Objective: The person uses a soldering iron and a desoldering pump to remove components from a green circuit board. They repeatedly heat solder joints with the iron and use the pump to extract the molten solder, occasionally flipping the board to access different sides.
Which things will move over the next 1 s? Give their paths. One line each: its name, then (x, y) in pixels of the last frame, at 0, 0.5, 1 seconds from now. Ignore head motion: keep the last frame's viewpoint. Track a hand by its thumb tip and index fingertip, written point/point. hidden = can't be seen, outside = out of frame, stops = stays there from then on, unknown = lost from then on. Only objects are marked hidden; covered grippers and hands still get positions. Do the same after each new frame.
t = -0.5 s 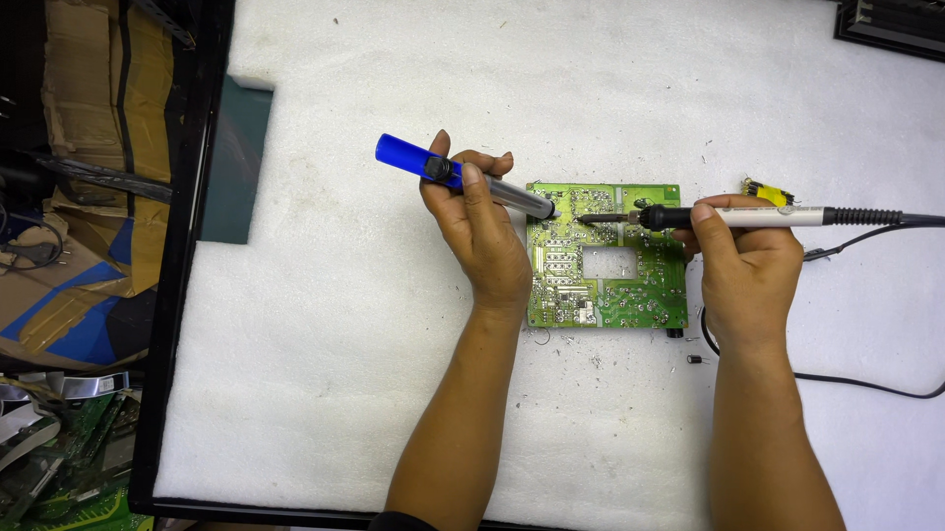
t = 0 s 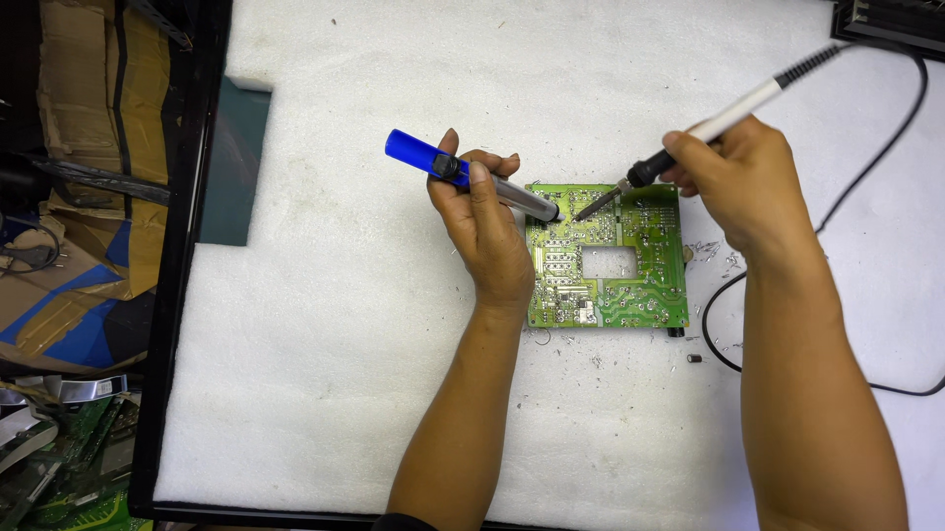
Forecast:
blue and silver desoldering pump: (471, 177) (480, 177) (504, 179)
white and black soldering iron: (706, 133) (670, 122) (776, 160)
left hand: (473, 173)/(452, 140) (480, 173)/(460, 140) (511, 174)/(497, 137)
right hand: (669, 137)/(666, 153) (642, 130)/(646, 141) (751, 149)/(750, 154)

